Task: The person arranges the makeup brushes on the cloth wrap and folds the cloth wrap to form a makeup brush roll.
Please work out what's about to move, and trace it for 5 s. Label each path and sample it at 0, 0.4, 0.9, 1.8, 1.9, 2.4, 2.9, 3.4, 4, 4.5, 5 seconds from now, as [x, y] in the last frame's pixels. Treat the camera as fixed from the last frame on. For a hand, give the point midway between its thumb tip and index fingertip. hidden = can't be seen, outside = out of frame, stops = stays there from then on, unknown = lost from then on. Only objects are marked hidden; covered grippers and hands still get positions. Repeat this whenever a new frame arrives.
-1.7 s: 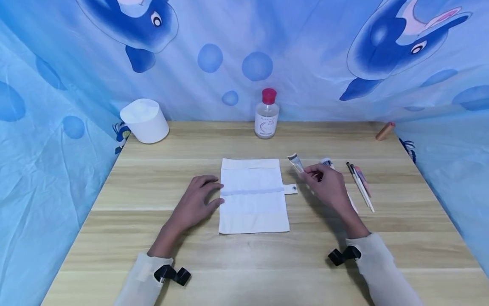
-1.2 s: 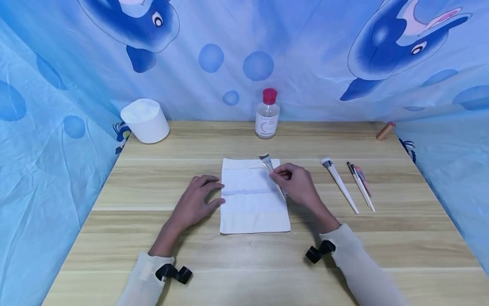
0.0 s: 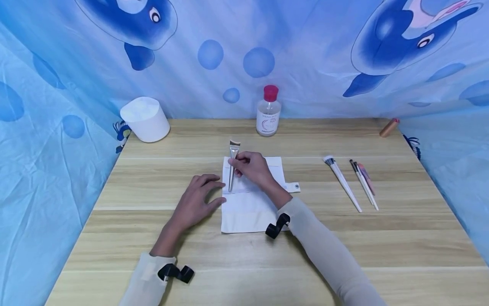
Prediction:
silver flat makeup brush: [232, 167] [231, 173] [232, 179] [232, 184] [232, 187] [231, 192] [232, 197] stops
right hand: [226, 162] [224, 167] [227, 169] [228, 170] [227, 174] [227, 173] [228, 178] [230, 187] [248, 167] [313, 155] [336, 169]

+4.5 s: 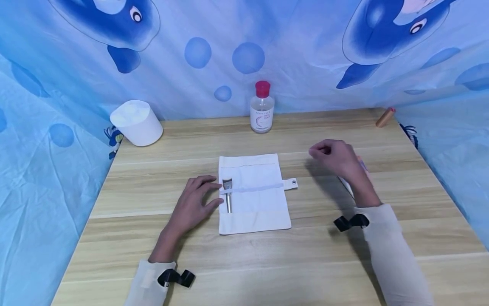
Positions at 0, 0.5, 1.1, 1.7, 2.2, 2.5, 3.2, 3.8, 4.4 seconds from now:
large white round makeup brush: [340, 177] [340, 177] [337, 177] [314, 166] [280, 157] [266, 157] [245, 156] [240, 169] [240, 174]
right hand: [308, 150] [332, 164] [326, 168] [307, 151] [273, 142] [258, 141] [241, 143] [236, 156] [235, 161]

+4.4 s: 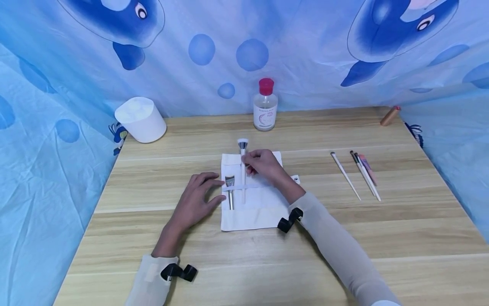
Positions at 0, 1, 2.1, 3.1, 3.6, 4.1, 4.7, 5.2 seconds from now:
large white round makeup brush: [243, 172] [244, 180] [244, 189] stops
thin white makeup brush: [345, 176] [345, 176] [345, 176] [345, 176] [345, 176] [345, 176] [346, 175] [332, 169]
right hand: [238, 159] [238, 167] [239, 175] [255, 168] [295, 154] [337, 157] [337, 169] [325, 159]

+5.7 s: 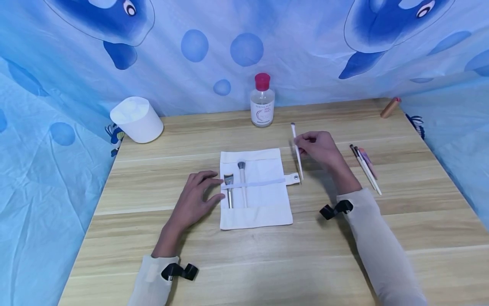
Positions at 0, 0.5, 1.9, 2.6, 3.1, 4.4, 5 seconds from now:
thin white makeup brush: [298, 153] [271, 150] [254, 166] [255, 169] [255, 178] [255, 190] [256, 191]
right hand: [292, 140] [266, 138] [249, 157] [249, 155] [250, 164] [249, 173] [251, 175]

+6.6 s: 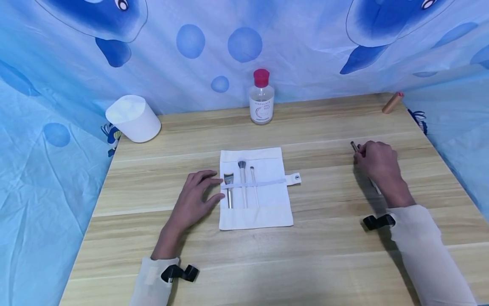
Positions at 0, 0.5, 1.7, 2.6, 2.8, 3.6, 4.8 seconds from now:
thin makeup brush with dark metal ferrule: [357, 150] [351, 154] [280, 147] [263, 163] [264, 166] [263, 168] [265, 185]
right hand: [357, 156] [351, 159] [277, 136] [258, 153] [259, 156] [256, 151] [260, 168]

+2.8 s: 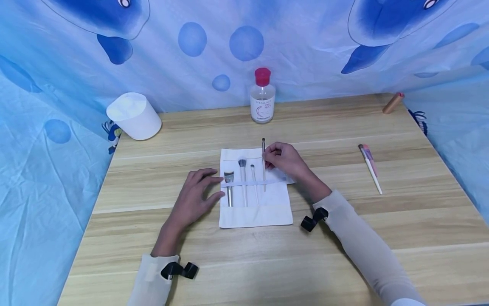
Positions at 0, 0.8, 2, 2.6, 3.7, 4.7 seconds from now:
thin makeup brush with dark metal ferrule: [264, 165] [264, 167] [265, 184] [265, 189] stops
right hand: [260, 155] [257, 149] [261, 167] [262, 173] [366, 149] [358, 157]

